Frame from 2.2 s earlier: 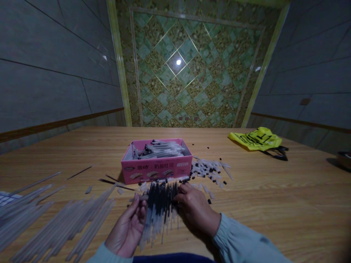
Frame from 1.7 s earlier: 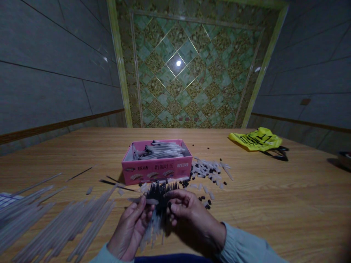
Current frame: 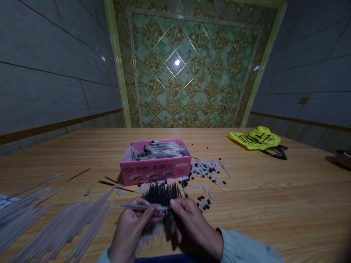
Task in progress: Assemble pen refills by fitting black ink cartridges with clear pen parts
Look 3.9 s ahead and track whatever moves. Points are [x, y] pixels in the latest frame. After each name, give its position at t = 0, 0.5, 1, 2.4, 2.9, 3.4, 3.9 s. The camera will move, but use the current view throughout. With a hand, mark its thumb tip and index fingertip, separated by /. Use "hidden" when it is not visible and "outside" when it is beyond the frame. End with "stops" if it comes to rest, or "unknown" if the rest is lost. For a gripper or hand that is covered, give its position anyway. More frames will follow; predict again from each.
clear pen barrel: [144, 207] [143, 207] [145, 206] [146, 207] [162, 202] [167, 204] [166, 206]
small clear pen cap: hidden hidden hidden hidden [180, 186] [179, 191] [178, 196]
left hand: [158, 205]/[150, 208] [158, 205]/[150, 208] [159, 205]/[150, 206] [147, 200]/[153, 197] [158, 207]/[163, 207] [159, 208]/[165, 212] [158, 210]/[162, 220]
right hand: [172, 199]/[170, 223] [168, 210]/[171, 213] [172, 200]/[173, 221] [196, 186]/[196, 188] [183, 184]/[180, 187] [181, 187]/[179, 189] [179, 196]/[174, 196]

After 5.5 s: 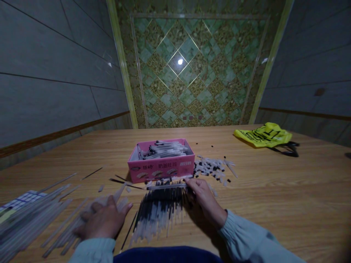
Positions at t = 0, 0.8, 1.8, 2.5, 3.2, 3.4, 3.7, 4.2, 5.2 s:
clear pen barrel: [167, 187] [174, 150] hidden hidden hidden hidden hidden hidden hidden
clear pen barrel: hidden hidden [152, 202] [153, 204] [151, 202] [146, 200] [145, 200] [145, 200] [147, 196]
black ink cartridge: hidden hidden hidden hidden [183, 203] [177, 224] [171, 226] [172, 224] hidden
left hand: [128, 199]/[115, 199] [127, 210]/[128, 214] [156, 196]/[156, 198] [158, 197]/[156, 199] [154, 195]/[153, 197] [147, 196]/[146, 195] [145, 197]/[144, 195] [145, 195]/[145, 196] [145, 199]/[145, 194]
right hand: [186, 178]/[192, 193] [187, 150]/[187, 160] [194, 203]/[191, 201] [192, 203]/[191, 201] [189, 198]/[188, 201] [176, 217]/[180, 220] [173, 228]/[178, 229] [174, 225]/[179, 227] [190, 181]/[190, 182]

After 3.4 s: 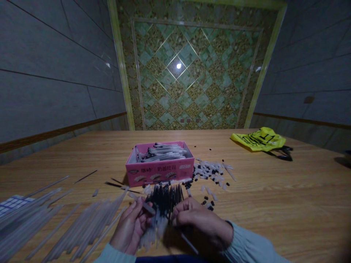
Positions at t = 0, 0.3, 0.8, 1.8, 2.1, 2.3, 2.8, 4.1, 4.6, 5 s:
left hand: [145, 201]/[145, 199] [143, 202]/[143, 200] [144, 200]/[143, 200] [144, 204]/[144, 199] [145, 204]/[146, 200] [146, 204]/[147, 200] [148, 204]/[148, 201] [158, 204]/[150, 203] [162, 206]/[153, 209] [159, 204]/[152, 207]
right hand: [177, 223]/[181, 226] [174, 235]/[179, 236] [175, 232]/[180, 234] [190, 185]/[190, 185] [193, 191]/[191, 190] [185, 196]/[182, 192] [178, 207]/[176, 205] [168, 212]/[172, 207] [167, 209]/[171, 211] [168, 208]/[171, 214]

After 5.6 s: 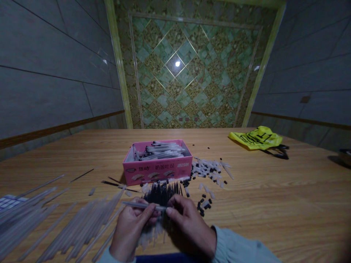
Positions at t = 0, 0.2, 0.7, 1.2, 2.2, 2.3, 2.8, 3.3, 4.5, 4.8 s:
clear pen barrel: [144, 206] [145, 206] [146, 207] [144, 205] [151, 204] [152, 204] [161, 204] [164, 204] [163, 210] [162, 203]
small clear pen cap: hidden hidden hidden hidden [186, 185] [184, 183] [178, 190] [179, 192] [176, 199] [176, 195]
left hand: [157, 204]/[151, 207] [157, 204]/[151, 206] [158, 203]/[151, 205] [157, 203]/[149, 203] [155, 202]/[158, 199] [156, 202]/[160, 200] [158, 206]/[162, 205] [157, 206]/[162, 210] [162, 215]/[164, 218] [152, 205]/[156, 208]
right hand: [166, 207]/[170, 217] [167, 207]/[170, 215] [168, 206]/[170, 224] [194, 184]/[193, 180] [190, 187]/[186, 180] [189, 186]/[185, 181] [181, 189]/[177, 188] [180, 192]/[176, 191] [176, 191]/[185, 206] [178, 184]/[184, 200]

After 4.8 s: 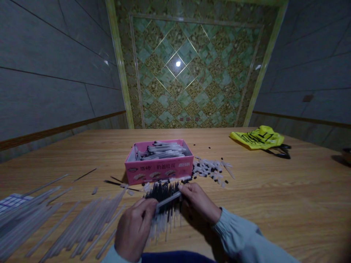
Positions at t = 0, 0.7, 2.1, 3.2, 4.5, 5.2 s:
clear pen barrel: [164, 202] [170, 147] hidden hidden hidden hidden
black ink cartridge: hidden hidden hidden [173, 205] [167, 214] hidden
left hand: [153, 204]/[158, 207] [124, 212]/[126, 220] [157, 200]/[154, 198] [156, 202]/[153, 198] [147, 205]/[147, 199] [144, 201]/[143, 198]
right hand: [179, 184]/[185, 200] [182, 144]/[182, 146] [192, 197]/[192, 196] [180, 218]/[178, 218] [181, 217]/[178, 220] [188, 177]/[186, 177]

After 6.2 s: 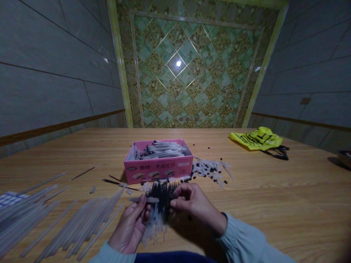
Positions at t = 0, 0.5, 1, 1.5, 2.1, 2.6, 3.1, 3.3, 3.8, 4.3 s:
left hand: [146, 201]/[145, 200] [153, 198]/[148, 199] [154, 199]/[149, 200] [156, 200]/[149, 201] [159, 203]/[152, 204] [157, 201]/[151, 202] stops
right hand: [171, 203]/[175, 201] [169, 210]/[171, 205] [169, 212]/[170, 207] [168, 209]/[171, 208] [172, 195]/[173, 219] [168, 204]/[171, 217] [170, 200]/[174, 217] [167, 207]/[171, 210] [168, 205]/[171, 214] [169, 202]/[171, 222]

